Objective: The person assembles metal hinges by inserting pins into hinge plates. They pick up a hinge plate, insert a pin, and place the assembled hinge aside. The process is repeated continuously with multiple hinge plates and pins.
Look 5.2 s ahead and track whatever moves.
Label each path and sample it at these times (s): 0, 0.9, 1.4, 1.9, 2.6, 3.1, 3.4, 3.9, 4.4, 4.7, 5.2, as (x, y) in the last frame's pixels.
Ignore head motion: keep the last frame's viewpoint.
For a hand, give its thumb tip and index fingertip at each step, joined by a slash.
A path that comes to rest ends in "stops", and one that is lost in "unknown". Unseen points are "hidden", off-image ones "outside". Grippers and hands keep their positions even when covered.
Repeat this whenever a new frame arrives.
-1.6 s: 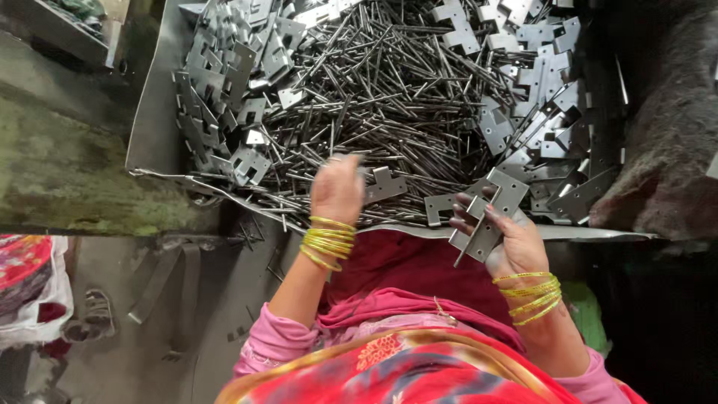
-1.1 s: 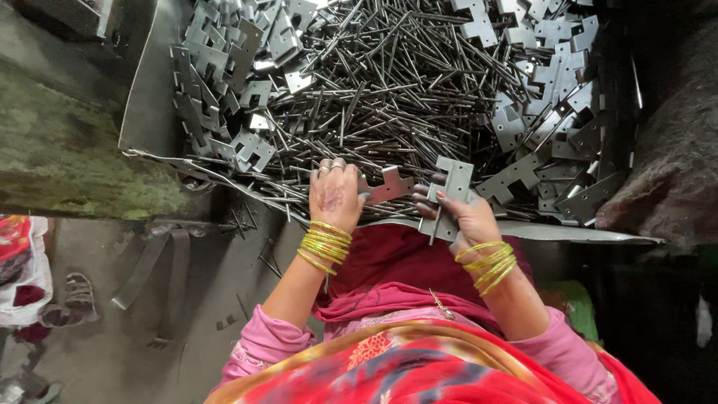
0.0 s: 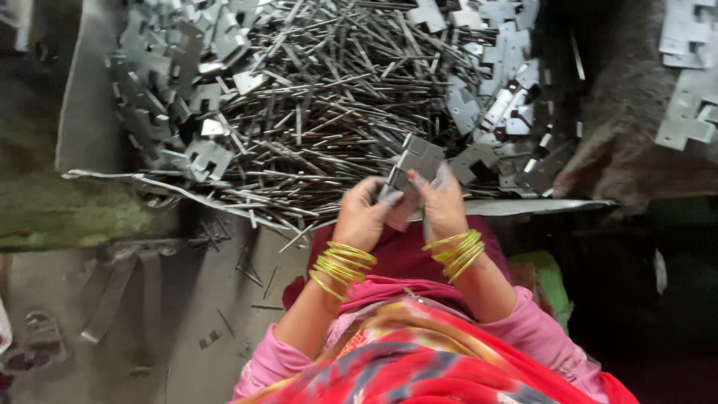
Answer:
notched steel hinge plate: (417, 180) (650, 46) hidden hidden hidden hidden hidden hidden hidden hidden hidden
notched steel hinge plate: (399, 180) (671, 44) hidden hidden hidden hidden hidden hidden hidden hidden hidden
notched steel hinge plate: (473, 160) (463, 170) (478, 166) (481, 114) (455, 136) (420, 176) (391, 174) (383, 183) (671, 36) hidden hidden
notched steel hinge plate: hidden hidden hidden (483, 159) (351, 163) (399, 177) (374, 177) (387, 172) (704, 27) hidden hidden
steel hinge pin: hidden hidden hidden hidden (438, 150) (409, 186) (365, 180) hidden hidden hidden hidden
notched steel hinge plate: (209, 158) (209, 158) (209, 158) (209, 158) (209, 158) (209, 158) (209, 158) (229, 163) (249, 169) (344, 143) (443, 113)
left hand: (402, 190)/(400, 182) (419, 203)/(417, 179) (464, 162)/(465, 154) (467, 175)/(457, 162) (340, 162)/(341, 135) (405, 148)/(399, 106) (376, 196)/(376, 186) (261, 171)/(247, 159) (265, 164)/(265, 156) (351, 173)/(340, 153) (391, 194)/(383, 178)
right hand: (412, 168)/(419, 148) (645, 71)/(698, 66) (483, 173)/(479, 135) (499, 115)/(492, 108) (452, 122)/(448, 113) (422, 146)/(400, 149) (376, 159)/(378, 141) (397, 187)/(392, 176) (675, 49)/(717, 41) (648, 46)/(667, 36) (431, 121)/(439, 112)

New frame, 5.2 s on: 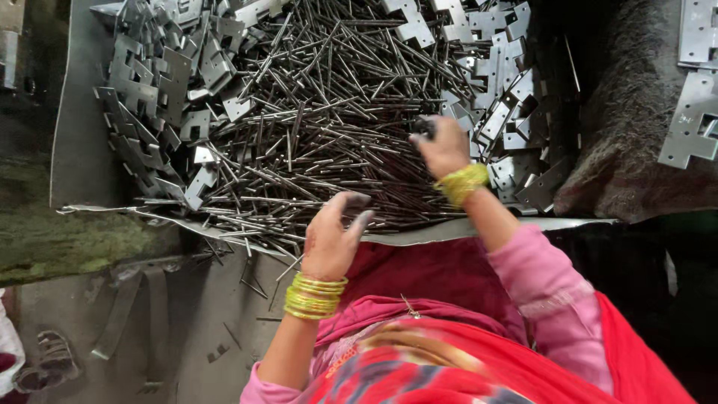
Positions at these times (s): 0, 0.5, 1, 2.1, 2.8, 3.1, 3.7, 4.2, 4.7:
notched steel hinge plate: (426, 128) (553, 117) (588, 195) (401, 200) (331, 240) (403, 206) (673, 69) hidden hidden
notched steel hinge plate: hidden hidden (490, 156) (384, 202) (333, 227) (410, 187) (700, 62) hidden hidden
steel hinge pin: hidden (472, 115) (561, 206) (377, 198) hidden hidden hidden hidden hidden
notched steel hinge plate: hidden hidden hidden hidden hidden hidden (189, 204) (204, 165) (392, 184)
left hand: (373, 216)/(366, 200) (435, 182)/(432, 174) (494, 154)/(489, 144) (377, 229)/(363, 207) (281, 219)/(286, 208) (195, 204)/(195, 190) (181, 207)/(184, 202) (212, 190)/(203, 184) (354, 191)/(335, 164)
right hand: (415, 136)/(424, 126) (522, 129)/(531, 117) (599, 171)/(588, 160) (402, 180)/(383, 175) (358, 238)/(347, 224) (415, 207)/(413, 193) (672, 85)/(714, 71) (546, 105)/(564, 84) (404, 184)/(390, 166)

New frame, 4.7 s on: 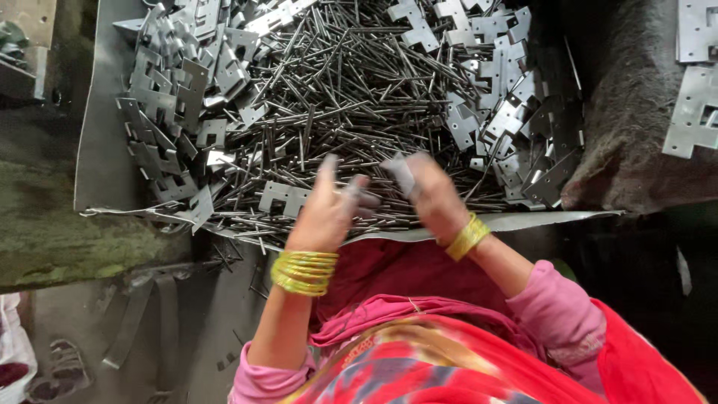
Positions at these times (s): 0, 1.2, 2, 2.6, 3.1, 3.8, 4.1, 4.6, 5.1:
notched steel hinge plate: (399, 176) (550, 215) (456, 201) (380, 233) outside hidden hidden hidden hidden
notched steel hinge plate: hidden (493, 122) (436, 195) (379, 221) outside hidden hidden hidden hidden
steel hinge pin: hidden (538, 222) (435, 197) hidden hidden hidden hidden hidden hidden
notched steel hinge plate: (285, 199) (285, 199) (285, 199) (285, 199) (279, 196) (446, 194) (454, 147) (424, 125) (553, 86)
notched steel hinge plate: hidden hidden hidden hidden (484, 143) (484, 143) (478, 146) (470, 150) (463, 153)
left hand: (362, 182)/(343, 156) (467, 134)/(456, 125) (437, 173)/(429, 142) (355, 223)/(358, 203) (288, 197)/(280, 190) (430, 181)/(428, 161) (354, 189)/(352, 179) (402, 181)/(401, 175) (448, 152)/(440, 148)
right hand: (411, 176)/(398, 159) (554, 193)/(541, 184) (454, 180)/(447, 169) (398, 229)/(390, 210) outside (441, 199)/(424, 188) (449, 130)/(462, 127) (426, 143)/(431, 129) (511, 101)/(516, 98)

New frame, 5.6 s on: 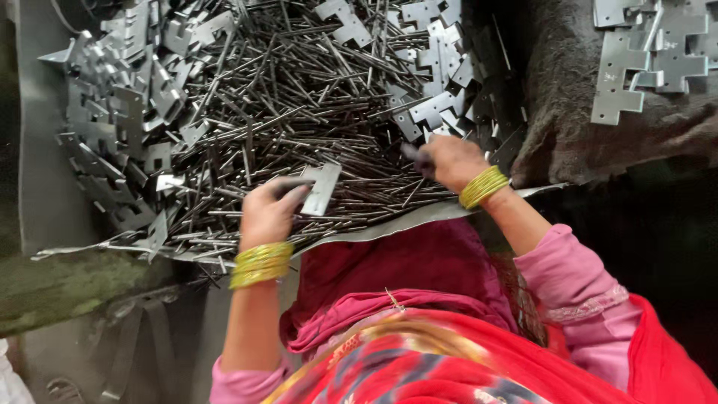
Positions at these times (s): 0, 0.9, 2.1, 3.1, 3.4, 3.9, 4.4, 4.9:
notched steel hinge plate: (420, 157) (382, 197) (349, 201) hidden hidden hidden hidden hidden
notched steel hinge plate: (320, 189) (370, 196) (353, 187) hidden hidden hidden hidden hidden
notched steel hinge plate: hidden hidden hidden (362, 207) (410, 102) (549, 152) (487, 177) (396, 215)
notched steel hinge plate: hidden hidden hidden hidden hidden (416, 113) (412, 135) (377, 215)
steel hinge pin: hidden hidden hidden hidden hidden (552, 125) (483, 165) (399, 189)
left hand: (307, 189)/(308, 177) (363, 162)/(361, 150) (165, 232)/(167, 240) (360, 201)/(348, 172) (308, 202)/(302, 189) (429, 134)/(430, 119) (403, 135)/(398, 127) (399, 163)/(400, 142)
right hand: (427, 164)/(428, 161) (397, 161)/(361, 168) (363, 205)/(358, 194) (377, 204)/(356, 188) (414, 108)/(420, 105) (548, 122)/(542, 118) (487, 150)/(472, 148) (407, 171)/(375, 176)

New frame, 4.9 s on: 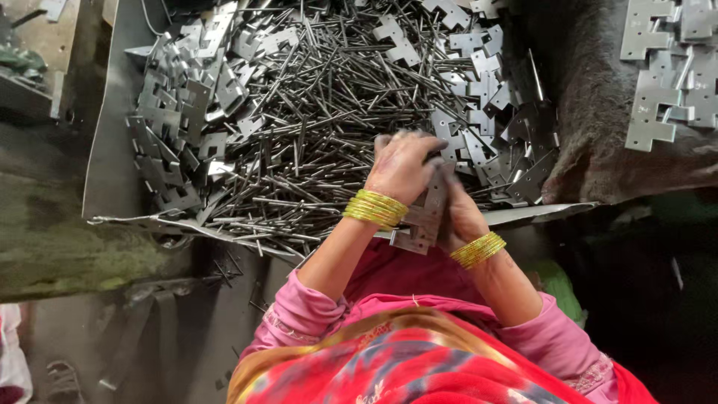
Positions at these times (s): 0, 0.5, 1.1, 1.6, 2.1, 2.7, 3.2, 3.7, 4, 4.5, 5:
notched steel hinge plate: (431, 213) (382, 204) (386, 208) (618, 79) hidden hidden hidden hidden hidden hidden hidden
notched steel hinge plate: (413, 211) (365, 206) (391, 195) (650, 71) hidden hidden hidden hidden hidden hidden hidden
steel hinge pin: (436, 189) (356, 201) hidden hidden hidden hidden hidden hidden hidden hidden hidden
notched steel hinge plate: hidden hidden hidden (217, 174) (375, 192) (440, 122) (549, 100) (503, 195) (458, 198) (419, 204) (371, 245)
notched steel hinge plate: hidden hidden hidden hidden hidden hidden (463, 131) (440, 124) (363, 174) (401, 201) (362, 236)
steel hinge pin: hidden hidden hidden hidden hidden hidden (502, 94) (483, 205) (449, 205) (403, 196) hidden
left hand: (442, 163)/(444, 144) (358, 225)/(354, 211) (218, 171)/(213, 172) (194, 199)/(191, 192) (350, 180)/(348, 173) (368, 199)/(368, 190) (465, 168)/(462, 155) (406, 153)/(410, 134) (344, 194)/(341, 168) (394, 225)/(380, 204) (342, 249)/(346, 233)
right hand: (446, 172)/(414, 175) (373, 187)/(373, 173) (393, 212)/(392, 200) (623, 82)/(677, 59) (526, 111)/(536, 93) (443, 129)/(450, 123) (545, 107)/(555, 100) (511, 166)/(496, 164) (454, 182)/(447, 171) (410, 188)/(403, 183) (389, 243)/(378, 225)

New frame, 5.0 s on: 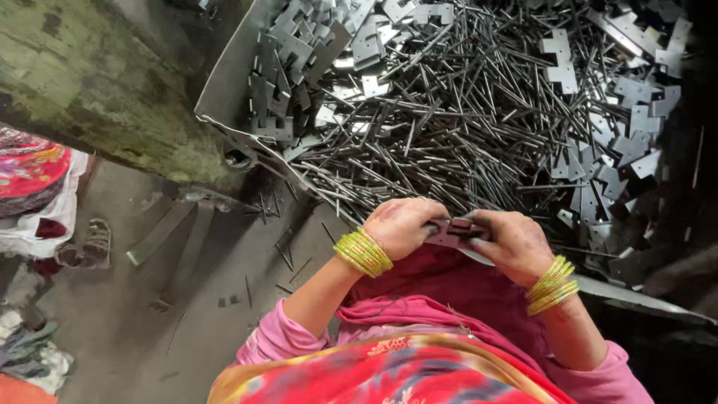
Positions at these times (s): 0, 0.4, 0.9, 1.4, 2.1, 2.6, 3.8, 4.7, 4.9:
notched steel hinge plate: (458, 238) (485, 222) outside hidden hidden hidden hidden hidden hidden
notched steel hinge plate: (453, 227) (498, 214) outside hidden hidden hidden hidden hidden hidden
notched steel hinge plate: hidden hidden (314, 137) (445, 153) (641, 198) (542, 183) (708, 354) (630, 303) (615, 294)
steel hinge pin: hidden hidden hidden hidden hidden hidden (686, 345) (615, 299) (598, 290)
notched steel hinge plate: hidden hidden hidden hidden hidden hidden (600, 236) (548, 204) (549, 213)
left hand: (432, 230)/(441, 217) (309, 128)/(298, 129) (307, 149)/(299, 153) (402, 179)/(410, 177) (493, 183)/(489, 177) (495, 215)/(493, 211) (589, 237)/(577, 220) (529, 221)/(523, 204) (550, 212)/(538, 199)
right hand: (473, 244)/(469, 223) (495, 233)/(497, 224) outside (694, 121)/outside (634, 204)/(635, 185) (554, 184)/(554, 189) outside/(713, 326) (646, 289)/(638, 273) (624, 276)/(619, 263)

